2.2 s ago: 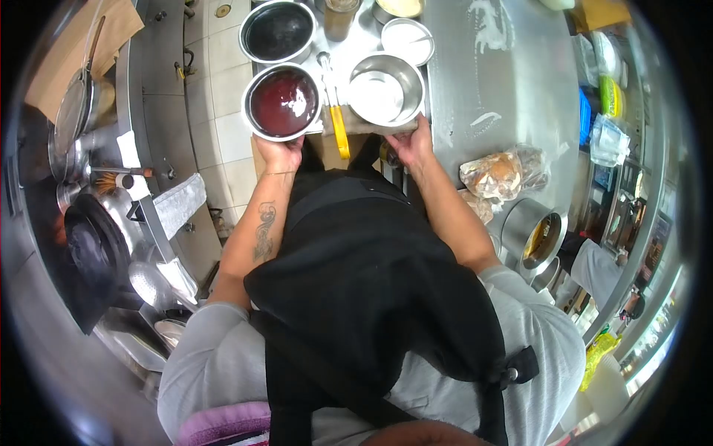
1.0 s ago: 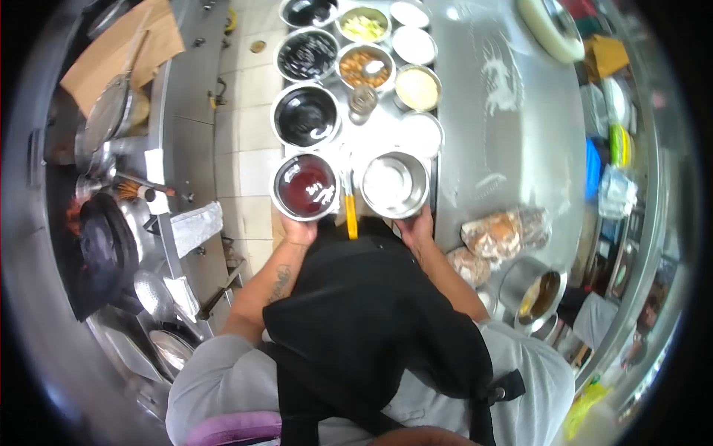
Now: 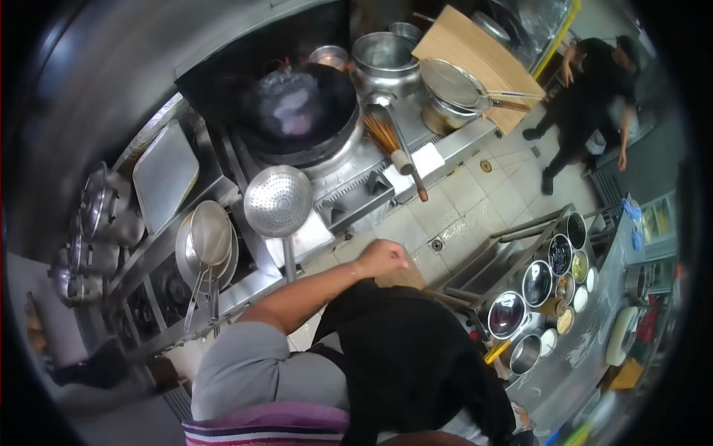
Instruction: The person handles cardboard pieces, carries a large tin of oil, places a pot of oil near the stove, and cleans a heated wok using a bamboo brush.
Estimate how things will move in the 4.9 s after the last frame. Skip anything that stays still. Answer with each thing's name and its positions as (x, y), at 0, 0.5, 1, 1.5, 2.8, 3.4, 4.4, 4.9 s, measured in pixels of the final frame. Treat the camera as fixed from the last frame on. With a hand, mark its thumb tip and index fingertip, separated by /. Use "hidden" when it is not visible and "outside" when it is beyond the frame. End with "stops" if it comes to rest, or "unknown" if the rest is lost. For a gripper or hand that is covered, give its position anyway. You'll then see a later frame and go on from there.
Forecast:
cardboard piece with red print: (479, 58) (479, 58) (472, 57) (473, 47) (407, 52) (428, 71) (376, 76) (402, 96)
left hand: (405, 261)/(403, 258) (334, 161)/(324, 138) (396, 108)/(391, 89) (577, 45)/(572, 30) outside (517, 21)/(498, 14) (410, 63)/(393, 56) (414, 61)/(400, 55)
right hand: (459, 373)/(462, 374) (454, 222)/(454, 208) (528, 68)/(531, 54) (519, 30)/(519, 27) outside outside (460, 49)/(453, 45) (465, 49)/(457, 42)

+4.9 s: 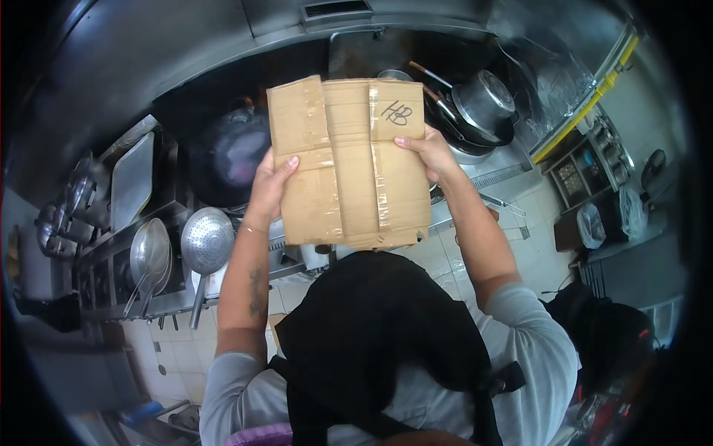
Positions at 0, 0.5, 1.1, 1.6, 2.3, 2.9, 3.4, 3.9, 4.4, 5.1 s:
cardboard piece with red print: (350, 162) (363, 220) (363, 230) (341, 142) (305, 137) (319, 117) (332, 147) (329, 165) (231, 184) (281, 192)
left hand: (300, 155)/(297, 141) (310, 201)/(318, 181) (295, 225)/(315, 208) (309, 173)/(308, 154) (297, 154)/(296, 146) (297, 159)/(279, 139) (292, 183)/(296, 176) (293, 186)/(292, 183) (202, 228)/(202, 219) (259, 225)/(252, 221)
right hand: (396, 136)/(395, 121) (405, 192)/(399, 172) (426, 199)/(411, 191) (385, 113)/(385, 103) (336, 165)/(336, 149) (381, 142)/(377, 132) (382, 151)/(384, 137) (374, 162)/(378, 152) (426, 213)/(423, 217) (430, 186)/(429, 186)

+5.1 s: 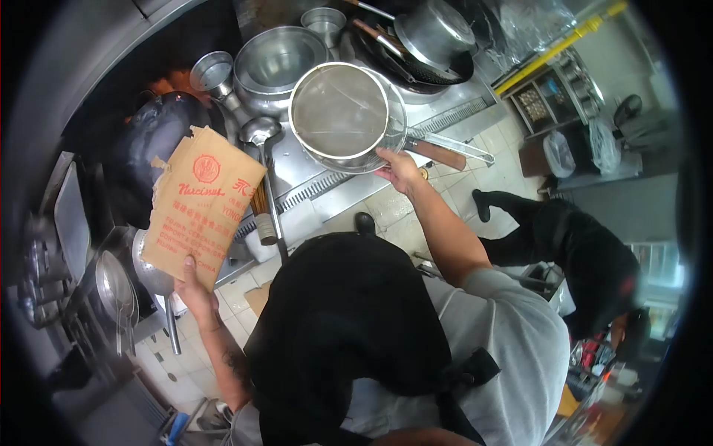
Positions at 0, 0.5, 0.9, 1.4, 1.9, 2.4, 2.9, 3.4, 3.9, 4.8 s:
cardboard piece with red print: (203, 206) (281, 167) (340, 150) (344, 146) (336, 150) (323, 185) (323, 182) (322, 177) stops
steel oil pot: (348, 136) (401, 103) (414, 117) (413, 117) (388, 105) (353, 135) stops
fine mesh strainer with wire handle: (339, 109) (398, 81) (441, 88) (449, 87) (393, 83) (340, 118) (329, 140) (333, 114) (330, 117) (330, 120)
large strainer with wooden handle: (373, 125) (435, 73) (462, 88) (463, 90) (417, 77) (368, 112) (363, 118) stops
left hand: (190, 255)/(185, 247) (270, 206)/(261, 201) (318, 166)/(313, 167) (344, 161)/(348, 144) (337, 164)/(328, 140) (318, 171)/(314, 156) (312, 153)/(306, 143) (301, 156)/(303, 147) (289, 153)/(294, 145) (314, 199)/(317, 181)
right hand: (378, 149)/(376, 148) (432, 121)/(426, 117) (474, 134)/(469, 128) (482, 140)/(478, 133) (436, 127)/(431, 121) (388, 145)/(384, 143) (402, 173)/(403, 169) (451, 131)/(444, 116) (435, 175)/(436, 155) (381, 154)/(380, 146)

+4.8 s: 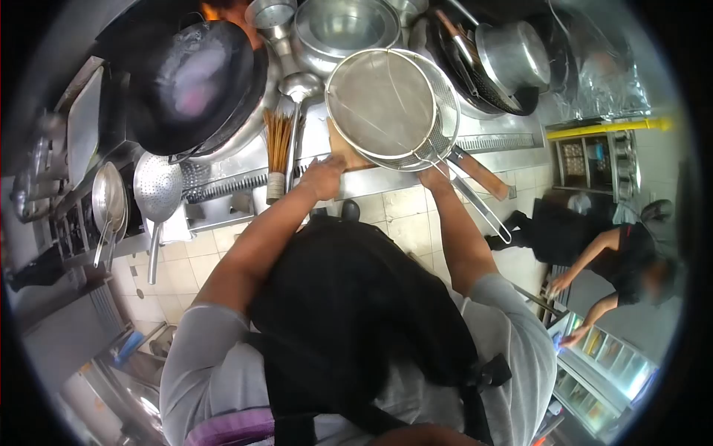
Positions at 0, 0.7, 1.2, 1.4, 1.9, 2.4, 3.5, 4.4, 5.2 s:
black wok: (189, 87) (189, 87) (189, 87) (193, 86) (208, 82) (209, 83) (215, 81) hidden hidden
long steel ladle: (294, 132) (294, 132) (294, 132) (298, 146) (302, 150) (307, 149) (318, 155) stops
left hand: (334, 176)/(343, 159) (342, 170)/(338, 162) (227, 185)/(231, 163) (185, 171)/(177, 156) (182, 156)/(177, 163) (178, 162)/(173, 161) (170, 155)/(170, 157) (219, 371)/(226, 376) outside
right hand: (416, 155)/(419, 146) (412, 163)/(415, 154) (352, 208)/(355, 206) (299, 216)/(304, 218) (268, 233)/(273, 241) (276, 234)/(279, 241) (293, 298)/(306, 289) (245, 362)/(257, 361) (200, 359)/(200, 357)

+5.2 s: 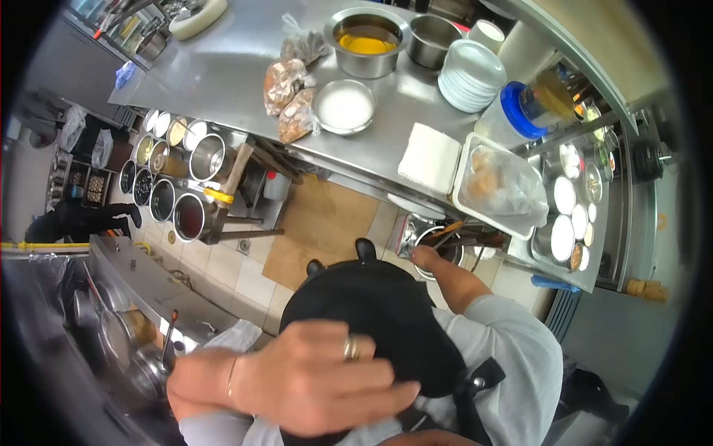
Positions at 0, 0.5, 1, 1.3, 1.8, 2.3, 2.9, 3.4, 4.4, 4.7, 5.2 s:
steel pot of utensils: (438, 254) (438, 254) (438, 254) (437, 254) (428, 317) (531, 357) (606, 268) (602, 268) hidden hidden hidden
large soya oil tin: (410, 234) (410, 234) (410, 234) (410, 234) (410, 234) (410, 234) (410, 234) (410, 234) (417, 251) (385, 298) (216, 333)
left hand: (387, 395)/(412, 384) (268, 438)/(300, 430) (286, 265)/(296, 257) (293, 279)/(290, 278) (284, 271)/(283, 264) (295, 275)/(293, 275) (350, 305)/(345, 298) (377, 336)/(375, 330) (386, 348)/(381, 344) (359, 338)/(365, 334) (258, 367)/(259, 356)
right hand: (412, 254)/(414, 254) (399, 281)/(403, 275) (420, 278)/(417, 284) (429, 267)/(423, 270) (419, 337)/(419, 335) (519, 376)/(517, 373) (607, 283)/(606, 278) (465, 289)/(466, 288) (407, 248)/(410, 250) (376, 304)/(384, 304) (171, 413)/(179, 414)

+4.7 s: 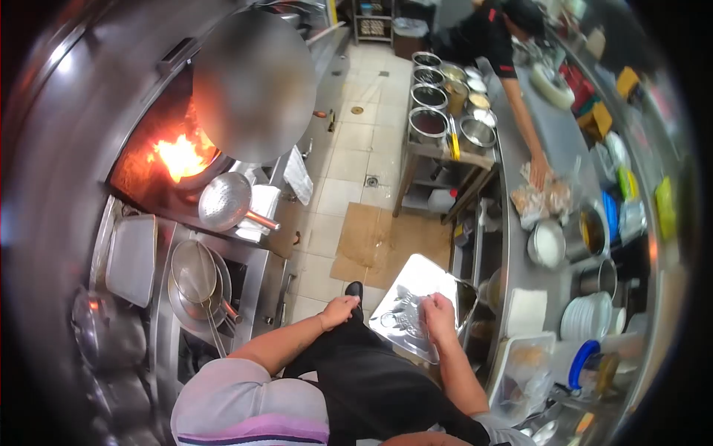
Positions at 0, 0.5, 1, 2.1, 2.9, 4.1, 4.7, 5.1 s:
large soya oil tin: (414, 309) (363, 143) (300, 86) (284, 64) stops
left hand: (357, 296)/(358, 303) (314, 195)/(327, 196) (262, 146)/(270, 147) (254, 77)/(264, 85) (253, 75)/(263, 85) (251, 65)/(262, 76) (250, 62)/(260, 76) (251, 56)/(260, 67)
right hand: (426, 296)/(425, 304) (342, 80)/(343, 88) (297, 26)/(302, 32) (280, 27)/(276, 28) (281, 28)/(277, 30) stops

